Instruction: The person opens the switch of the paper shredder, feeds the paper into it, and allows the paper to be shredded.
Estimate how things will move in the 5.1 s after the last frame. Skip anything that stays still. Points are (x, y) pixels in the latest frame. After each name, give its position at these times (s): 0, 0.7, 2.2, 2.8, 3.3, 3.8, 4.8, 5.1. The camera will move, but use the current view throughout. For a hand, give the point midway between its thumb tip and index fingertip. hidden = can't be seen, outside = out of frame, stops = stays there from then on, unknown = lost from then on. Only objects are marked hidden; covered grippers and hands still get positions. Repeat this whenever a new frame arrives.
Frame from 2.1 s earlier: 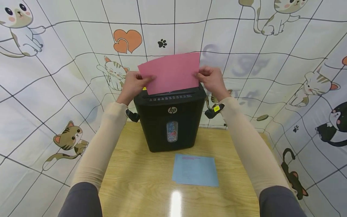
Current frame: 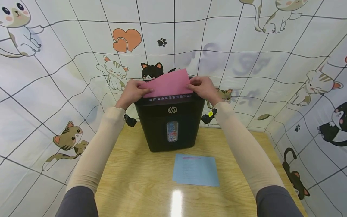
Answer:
left hand: (154, 91) (153, 88) (160, 94) (167, 111) (173, 125) (176, 136) (184, 154) (186, 158)
right hand: (189, 86) (187, 85) (203, 90) (218, 106) (223, 118) (222, 127) (214, 148) (212, 153)

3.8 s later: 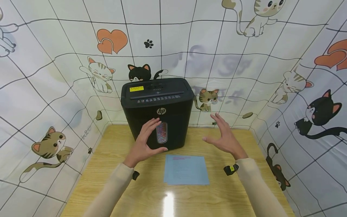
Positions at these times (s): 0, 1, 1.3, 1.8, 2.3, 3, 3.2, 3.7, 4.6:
left hand: (166, 137) (174, 155) (176, 159) (180, 167) (180, 171) (180, 171) (180, 171) (180, 171) (172, 156)
right hand: (209, 126) (203, 147) (201, 152) (197, 160) (197, 165) (197, 165) (199, 162) (204, 162) (206, 157)

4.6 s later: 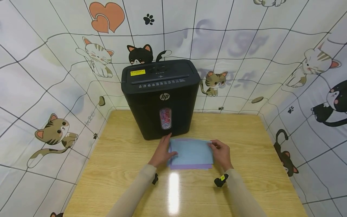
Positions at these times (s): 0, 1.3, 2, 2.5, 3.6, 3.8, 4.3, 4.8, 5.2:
light blue paper sheet: (191, 152) (188, 138) (186, 127) (183, 119) (173, 92) (170, 85) (166, 70) (160, 62) (159, 63)
left hand: (177, 143) (170, 137) (167, 127) (164, 119) (148, 93) (146, 87) (141, 70) (137, 60) (137, 60)
right hand: (211, 144) (210, 134) (207, 121) (209, 115) (200, 85) (198, 77) (195, 60) (189, 54) (187, 55)

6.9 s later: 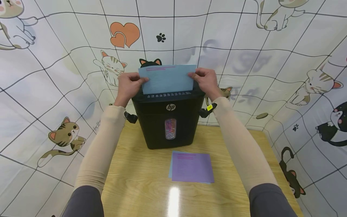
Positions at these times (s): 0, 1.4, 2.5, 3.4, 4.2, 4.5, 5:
left hand: (147, 81) (149, 83) (147, 78) (144, 72) (166, 96) (173, 107) (178, 125)
right hand: (192, 76) (190, 77) (192, 76) (195, 73) (211, 92) (213, 100) (215, 113)

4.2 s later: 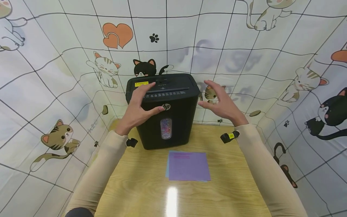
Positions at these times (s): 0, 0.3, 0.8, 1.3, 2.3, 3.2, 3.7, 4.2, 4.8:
left hand: (161, 96) (167, 106) (173, 125) (176, 137) (180, 157) (181, 166) (181, 166) (181, 166) (177, 156)
right hand: (204, 91) (207, 99) (209, 112) (209, 127) (201, 153) (197, 164) (197, 165) (204, 156) (206, 156)

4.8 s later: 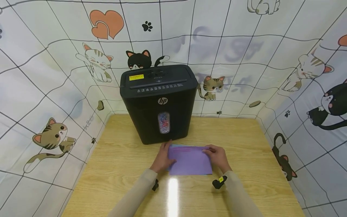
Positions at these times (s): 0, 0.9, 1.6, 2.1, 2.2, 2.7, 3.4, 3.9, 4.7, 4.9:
purple paper sheet: (190, 160) (189, 152) (184, 139) (176, 130) (175, 128) (170, 120) (165, 107) (164, 95) (157, 75) (155, 72)
left hand: (176, 150) (172, 147) (164, 135) (157, 127) (156, 125) (148, 116) (142, 103) (140, 90) (131, 69) (130, 66)
right hand: (205, 150) (209, 145) (206, 131) (200, 122) (199, 120) (195, 110) (193, 96) (194, 83) (186, 61) (185, 58)

